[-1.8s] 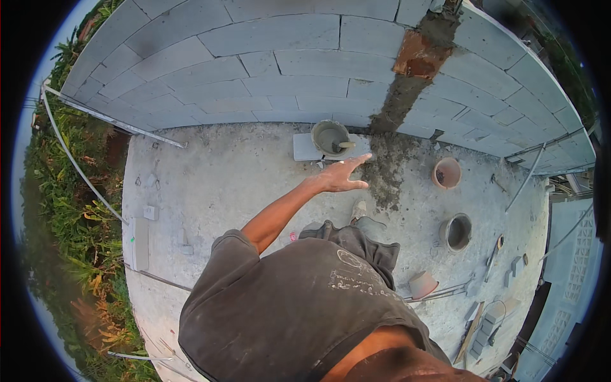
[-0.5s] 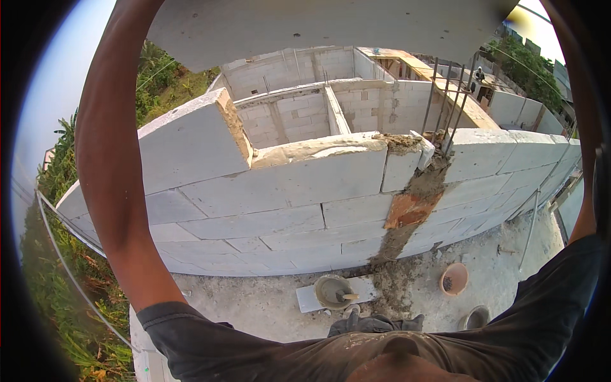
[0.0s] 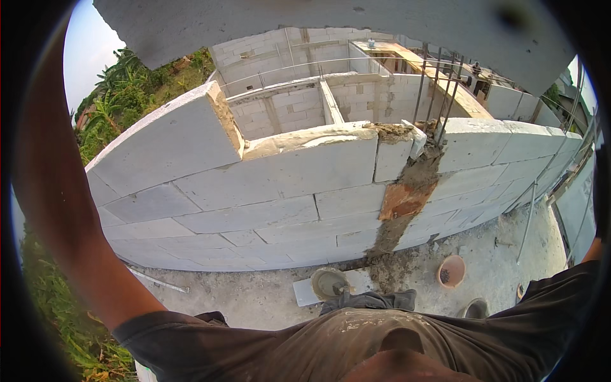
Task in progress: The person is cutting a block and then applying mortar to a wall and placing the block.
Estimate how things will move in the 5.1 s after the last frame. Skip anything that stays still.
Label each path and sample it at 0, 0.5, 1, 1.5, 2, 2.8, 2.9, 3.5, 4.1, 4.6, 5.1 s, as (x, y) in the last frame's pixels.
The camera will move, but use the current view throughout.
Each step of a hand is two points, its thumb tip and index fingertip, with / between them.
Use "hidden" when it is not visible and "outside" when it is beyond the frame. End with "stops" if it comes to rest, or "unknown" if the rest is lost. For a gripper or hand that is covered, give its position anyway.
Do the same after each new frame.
large light-grey concrete block: outside outside (319, 24) (324, 28) (329, 44) (322, 83) (326, 86) (335, 100) (341, 104) (322, 103) (318, 101)

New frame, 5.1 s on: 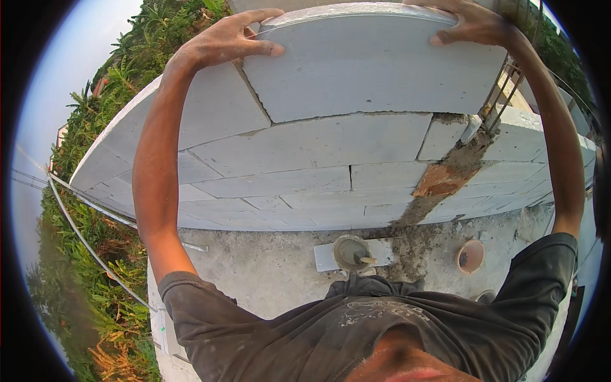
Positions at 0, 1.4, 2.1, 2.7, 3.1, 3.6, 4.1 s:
large light-grey concrete block: (368, 62) (392, 63) (380, 66) (370, 64) (378, 65) stops
left hand: (276, 58)/(273, 14) (279, 57)/(274, 17) (277, 50)/(275, 14) (280, 56)/(276, 13) (249, 75)/(269, 13) (249, 81)/(262, 20) (245, 83)/(261, 20)
right hand: (433, 46)/(416, 3) (506, 93)/(497, 86) (479, 86)/(485, 89) (481, 85)/(487, 86) (456, 102)/(477, 89) (453, 104)/(479, 93) (441, 115)/(483, 95)

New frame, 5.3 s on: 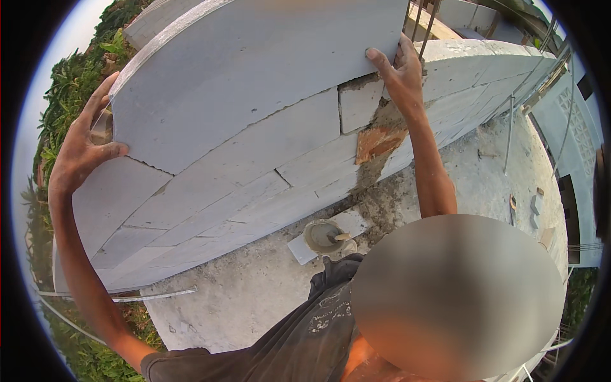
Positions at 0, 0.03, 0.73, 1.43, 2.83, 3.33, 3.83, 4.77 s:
large light-grey concrete block: (253, 57) (254, 57) (259, 64) (265, 57) (257, 62) (260, 57) (269, 47) (250, 70)
left hand: (119, 158)/(117, 75) (119, 158)/(118, 74) (143, 134)/(127, 51) (165, 117)/(157, 35) (137, 134)/(120, 78) (135, 134)/(121, 78) (132, 136)/(126, 77) (128, 135)/(117, 75)
right hand: (367, 51)/(387, 31) (367, 50)/(388, 31) (393, 16)/(378, 5) (389, 12)/(375, 14) (391, 5)/(379, 9) (384, 6)/(378, 9) (380, 9)/(373, 6) (400, 21)/(383, 12)

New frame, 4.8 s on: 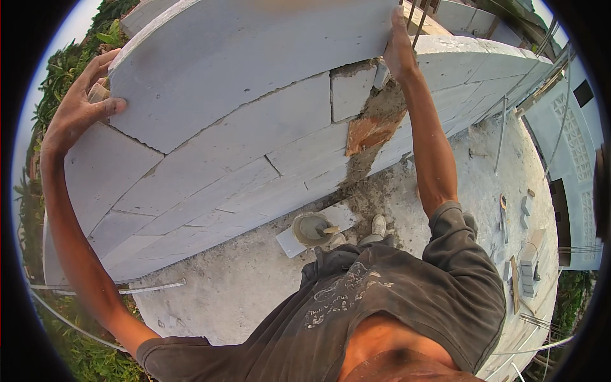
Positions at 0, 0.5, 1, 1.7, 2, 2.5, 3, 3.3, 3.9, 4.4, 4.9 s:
large light-grey concrete block: (248, 53) (244, 49) (254, 40) stops
wooden-handled mortar trowel: (324, 231) (324, 231) (324, 231) (324, 231) (323, 228) (323, 234) (325, 241) (270, 161) (136, 5) (128, 21) (109, 51)
left hand: (124, 109)/(118, 52) (117, 105)/(109, 54) (251, 294)/(250, 295) (360, 312)/(340, 315) (348, 319)/(334, 320) (347, 317)/(333, 319) (350, 313)/(342, 309) (318, 285)/(311, 282) (300, 302)/(295, 299) (292, 287)/(287, 283) (295, 294)/(287, 290)
right hand: (397, 12)/(381, 5) (386, 12)/(377, 10) (425, 215)/(425, 203) (359, 251)/(356, 238) (343, 230)/(340, 221) (346, 236)/(349, 231) (367, 240)/(369, 237) (393, 173)/(368, 112) outside outside unknown

